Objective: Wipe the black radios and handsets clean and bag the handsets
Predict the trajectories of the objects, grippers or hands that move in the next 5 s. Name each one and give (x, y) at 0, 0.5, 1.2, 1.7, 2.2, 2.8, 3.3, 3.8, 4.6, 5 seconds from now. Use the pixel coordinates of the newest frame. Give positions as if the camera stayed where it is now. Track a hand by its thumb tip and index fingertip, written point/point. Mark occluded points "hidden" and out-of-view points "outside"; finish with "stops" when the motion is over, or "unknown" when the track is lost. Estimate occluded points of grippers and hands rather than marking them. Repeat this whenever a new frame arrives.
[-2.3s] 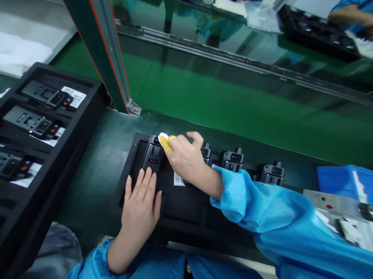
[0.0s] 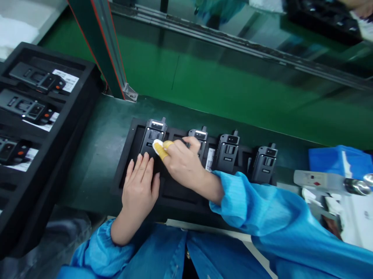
small white wipe: (157, 145) (160, 119) (240, 120) (364, 204) (303, 195) stops
small white wipe: hidden hidden hidden (310, 193) (310, 193) (306, 189) (353, 181) (273, 152) (261, 144) (280, 161)
right hand: (166, 152)/(164, 156) (168, 124)/(163, 129) (250, 133)/(235, 129) outside/(368, 209) (317, 220)/(302, 208) (328, 206)/(311, 200) outside/(354, 195) (295, 165)/(277, 163) (281, 156)/(265, 159) (301, 175)/(281, 175)

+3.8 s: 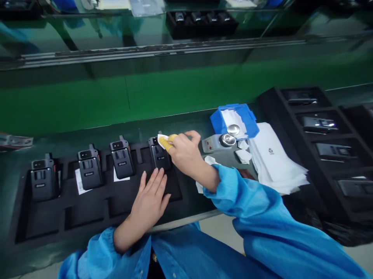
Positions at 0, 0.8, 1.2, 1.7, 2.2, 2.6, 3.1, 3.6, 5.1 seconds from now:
small white wipe: (162, 139) (152, 137) (172, 144) (170, 154) (125, 142) (118, 145) (117, 143) (114, 146) (125, 161)
left hand: (166, 192)/(167, 176) (166, 191)/(168, 175) (166, 191)/(167, 176) (166, 191)/(167, 177) (134, 192)/(132, 176) (132, 191)/(129, 173) (131, 191)/(129, 173) (132, 191)/(129, 173) (130, 193)/(130, 178)
right hand: (169, 146)/(165, 148) (159, 143)/(158, 148) (178, 151)/(174, 156) (176, 160)/(174, 165) (128, 148)/(131, 151) (119, 149)/(123, 151) (119, 148)/(123, 151) (119, 147)/(122, 150) (127, 166)/(131, 169)

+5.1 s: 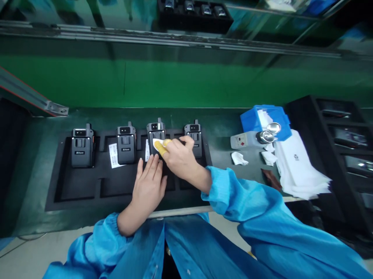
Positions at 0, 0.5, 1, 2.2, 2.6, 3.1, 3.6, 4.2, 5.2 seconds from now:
small white wipe: (157, 143) (159, 136) (123, 128) (130, 149) (131, 148) (114, 131) (76, 135) (83, 129) (91, 128)
left hand: (163, 174)/(163, 160) (160, 176)/(160, 162) (135, 177)/(133, 162) (135, 177)/(133, 163) (135, 177)/(133, 163) (107, 180)/(106, 167) (95, 178)/(91, 164) stops
right hand: (164, 148)/(164, 152) (169, 140)/(165, 141) (130, 134)/(133, 137) (136, 153)/(139, 158) (138, 153)/(141, 158) (124, 136)/(123, 139) (88, 137)/(94, 141) (94, 134)/(101, 139) (101, 130)/(105, 135)

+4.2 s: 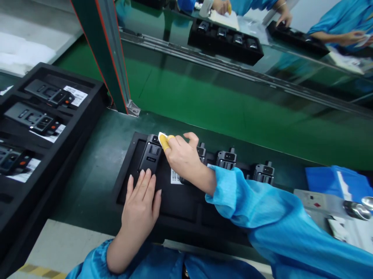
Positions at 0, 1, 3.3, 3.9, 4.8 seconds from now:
black handheld radio: (152, 154) (152, 154) (156, 156) (148, 142) (147, 137)
black handheld radio: (263, 174) (263, 174) (263, 174) (259, 180) (256, 171)
small white wipe: (161, 136) (171, 137) (300, 210) (304, 216) (304, 216)
left hand: (156, 191)/(158, 174) (157, 191)/(156, 175) (175, 180)/(150, 156) (153, 151)/(147, 151) (134, 147)/(142, 147)
right hand: (168, 144)/(166, 149) (178, 143)/(173, 147) (324, 237)/(305, 224) (247, 197)/(275, 183) (270, 191)/(266, 181)

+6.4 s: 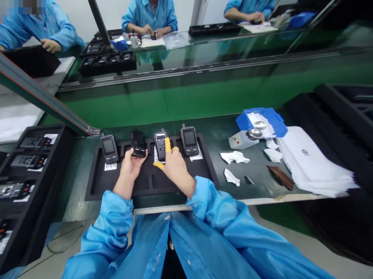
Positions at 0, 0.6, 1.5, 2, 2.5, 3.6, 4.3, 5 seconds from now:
small white wipe: (231, 177) (231, 177) (233, 173) (206, 143) (187, 151) (193, 149) (184, 155) (157, 136)
left hand: (132, 146)/(134, 146) (124, 149)/(134, 148) unknown
right hand: (158, 162)/(167, 142) (162, 146)/(161, 146) (231, 175)/(224, 169) (217, 147)/(206, 145) (192, 149)/(186, 148) (200, 151)/(193, 151) (189, 155)/(185, 155) (159, 144)/(157, 145)

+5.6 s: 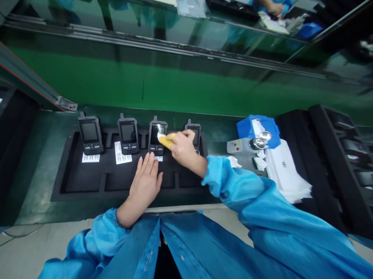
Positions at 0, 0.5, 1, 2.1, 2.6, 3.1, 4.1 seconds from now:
small white wipe: (161, 138) (153, 128) (150, 146) (151, 143) (151, 143) (152, 124) (160, 149)
right hand: (167, 142)/(159, 142) (157, 137)/(154, 137) (155, 146)/(152, 145) (158, 147)/(157, 148) (159, 147)/(157, 148) (159, 129)/(154, 128) (165, 152)/(159, 152)

